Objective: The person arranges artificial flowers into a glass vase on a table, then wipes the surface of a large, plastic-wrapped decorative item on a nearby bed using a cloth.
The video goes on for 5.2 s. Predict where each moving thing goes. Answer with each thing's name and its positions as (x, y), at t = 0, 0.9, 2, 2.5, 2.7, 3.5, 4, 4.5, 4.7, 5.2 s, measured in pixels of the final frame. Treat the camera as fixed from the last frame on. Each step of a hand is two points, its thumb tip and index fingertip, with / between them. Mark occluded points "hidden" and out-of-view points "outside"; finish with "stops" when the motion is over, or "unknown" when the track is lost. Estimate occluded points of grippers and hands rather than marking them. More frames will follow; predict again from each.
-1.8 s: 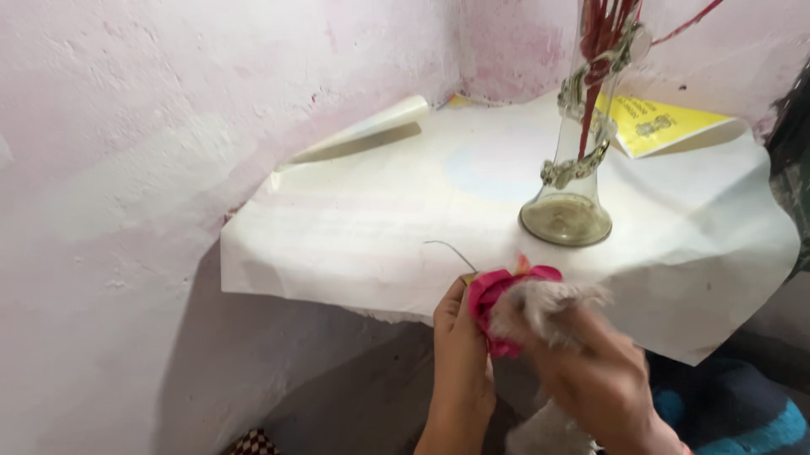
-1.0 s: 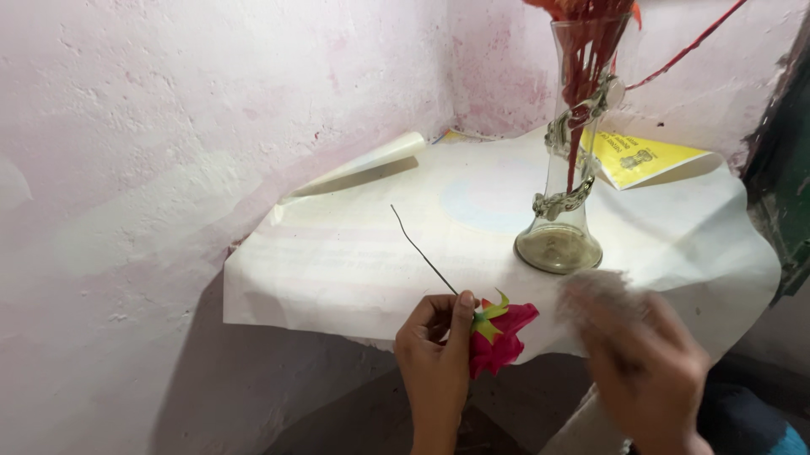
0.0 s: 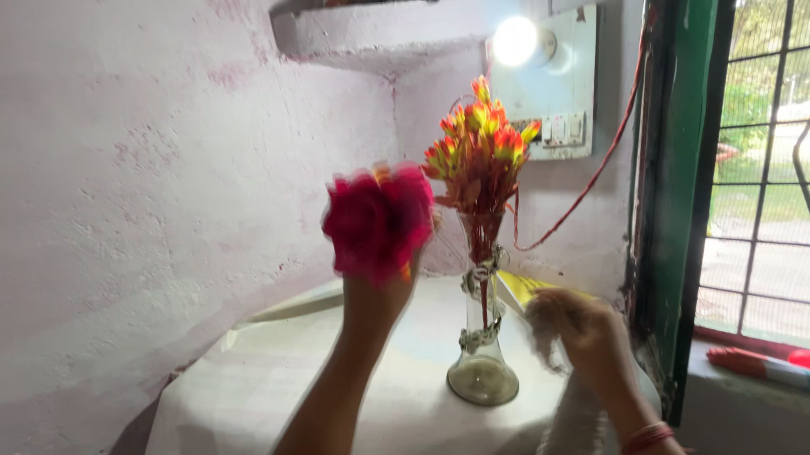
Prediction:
pink artificial rose: (377, 222) (477, 109) (486, 143) (481, 142) (469, 137) (478, 154) (476, 189) (476, 188) (476, 188) (345, 188)
fluffy off-white cloth: (552, 331) (521, 353) stops
glass vase with orange flowers: (482, 310) (482, 310) (482, 310) (482, 310) (482, 310) (482, 310) (482, 310) (482, 310) (483, 303) (360, 301)
left hand: (430, 233)/(425, 229) (475, 180)/(469, 173) (497, 203)/(484, 189) (491, 176)/(446, 127) (476, 172)/(452, 124) (492, 179)/(471, 150) (477, 230)/(476, 190) (498, 271)/(428, 216) (519, 293)/(466, 245) (383, 288)/(364, 279)
right hand: (544, 309)/(536, 301) (525, 335)/(529, 340) stops

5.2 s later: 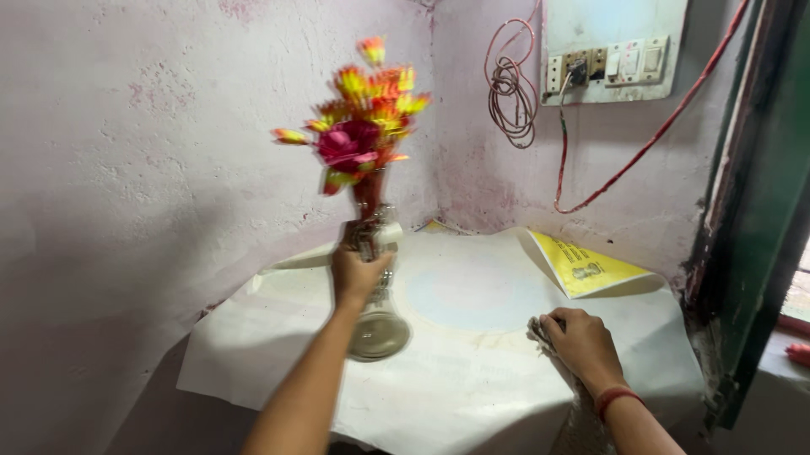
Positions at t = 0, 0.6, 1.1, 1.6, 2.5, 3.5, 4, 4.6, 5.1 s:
pink artificial rose: (349, 145) (232, 168) stops
fluffy off-white cloth: (540, 332) (544, 336) (604, 394) outside (413, 332) (530, 355) (620, 419) (511, 339) (424, 384)
glass vase with orange flowers: (372, 265) (270, 265) (278, 266) stops
left hand: (391, 255)/(373, 245) (293, 264)/(237, 239) outside outside (367, 307)/(359, 289) (357, 293)/(351, 282) (361, 284)/(356, 276) (371, 361)/(349, 336) (331, 333)/(309, 309)
right hand: (544, 317)/(548, 322) (542, 319)/(550, 319) (629, 312)/(608, 319) outside (384, 307)/(366, 295) (549, 273)/(555, 268) (645, 389)/(652, 392) (500, 256)/(494, 237) (354, 349)/(353, 323)

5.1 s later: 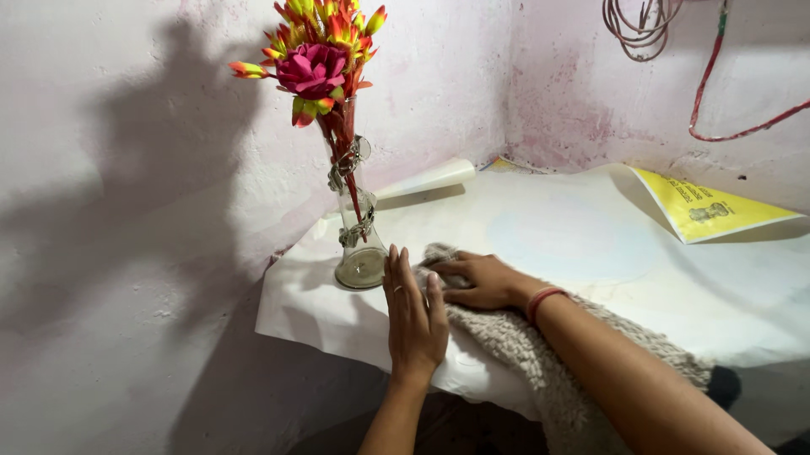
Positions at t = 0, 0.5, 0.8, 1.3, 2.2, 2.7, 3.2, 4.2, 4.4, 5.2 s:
fluffy off-white cloth: (525, 339) (502, 431) outside outside outside outside outside outside outside outside
left hand: (428, 279)/(398, 251) (375, 332)/(360, 296) outside unknown
right hand: (444, 297)/(437, 269) (516, 426)/(487, 405) outside outside outside outside outside outside outside outside

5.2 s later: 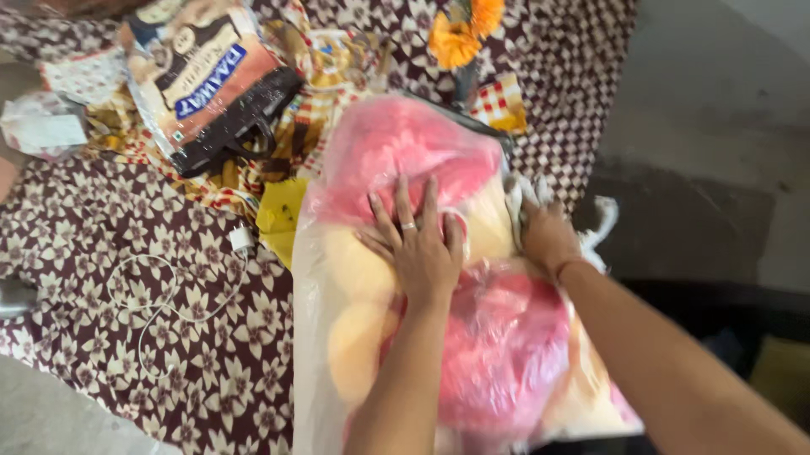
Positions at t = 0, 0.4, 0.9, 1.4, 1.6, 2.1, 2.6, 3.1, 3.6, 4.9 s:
fluffy off-white cloth: (538, 209) (557, 254) (568, 301) (607, 226) (573, 318) (571, 245) (611, 251) (584, 307) (607, 332) (713, 221)
plastic-wrapped teddy bear: (437, 278) (437, 278) (437, 278) (437, 278) (437, 278) (437, 278) (437, 278) (437, 278) (437, 278) (453, 328)
left hand: (449, 216)/(431, 181) (455, 206)/(438, 172) (460, 195)/(442, 163) (486, 252)/(462, 202) (477, 297)/(454, 249) (473, 292)/(456, 246) (486, 292)/(466, 247) (481, 306)/(468, 264) (469, 300)/(456, 261) (420, 311)/(401, 294)
right hand: (524, 215)/(519, 186) (501, 282)/(487, 245) (498, 328)/(486, 285) (589, 282)/(595, 227) (508, 351)/(487, 310) (552, 289)/(548, 242) (596, 272)/(598, 232) (570, 329)/(571, 292) (549, 343)/(540, 312) (720, 230)/(743, 156)

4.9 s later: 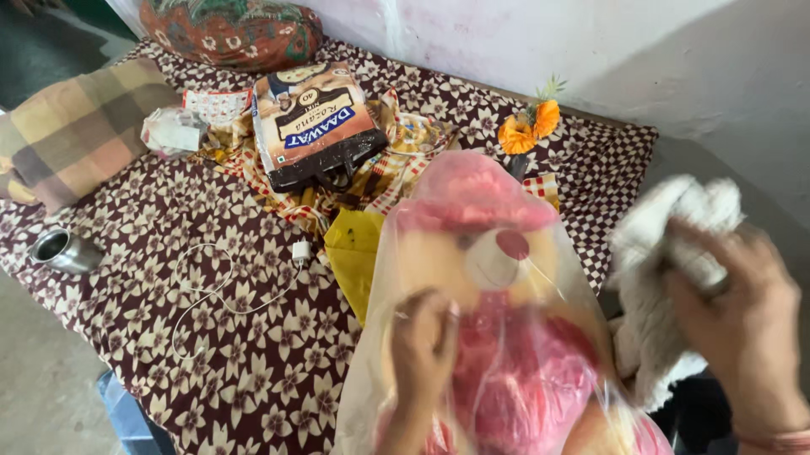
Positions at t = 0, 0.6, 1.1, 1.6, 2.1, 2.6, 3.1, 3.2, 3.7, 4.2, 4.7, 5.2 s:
fluffy off-white cloth: (664, 272) (612, 269) (606, 247) (538, 221) (474, 232) (471, 237) (471, 239) (477, 235) (486, 251) (487, 232) (557, 259) (541, 242)
plastic-wrapped teddy bear: (487, 316) (480, 296) (480, 300) (475, 295) stops
left hand: (458, 314)/(447, 297) (464, 243)/(435, 213) (482, 243)/(457, 240) (476, 246)/(462, 247) (467, 253)/(458, 241) (466, 256)/(451, 240) (460, 254)/(450, 240) (456, 250)/(445, 243) (451, 259)/(442, 241) (446, 254)/(433, 247) (440, 249)/(433, 250) (436, 249)/(429, 248)
right hand: (670, 280)/(678, 232) (613, 248)/(629, 204) (606, 213)/(620, 174) (519, 228)/(522, 203) (490, 258)/(482, 227) (480, 253)/(475, 226) (469, 261)/(461, 230) (480, 252)/(474, 223) (461, 257)/(457, 230) (483, 236)/(483, 213) (549, 235)/(547, 208) (537, 252)/(535, 217)

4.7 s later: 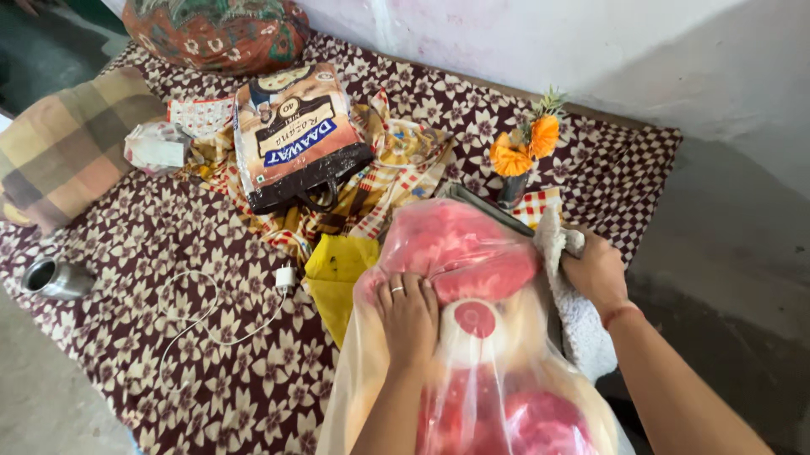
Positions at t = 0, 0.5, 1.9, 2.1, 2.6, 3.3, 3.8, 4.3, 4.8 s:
fluffy off-white cloth: (567, 284) (548, 266) (538, 305) (539, 309) (527, 332) (518, 300) (528, 305) (535, 301) (540, 340)
left hand: (427, 281)/(420, 281) (423, 281)/(415, 279) (446, 279)/(423, 254) (479, 285)/(458, 252) (443, 282)/(434, 247) (442, 284)/(433, 250) stops
right hand: (558, 255)/(557, 223) (543, 278)/(541, 236) (519, 336)/(517, 274) (512, 337)/(513, 288) (507, 358)/(492, 303) (510, 314)/(507, 277) (515, 337)/(505, 309) (532, 310)/(526, 269) (542, 349)/(535, 334)

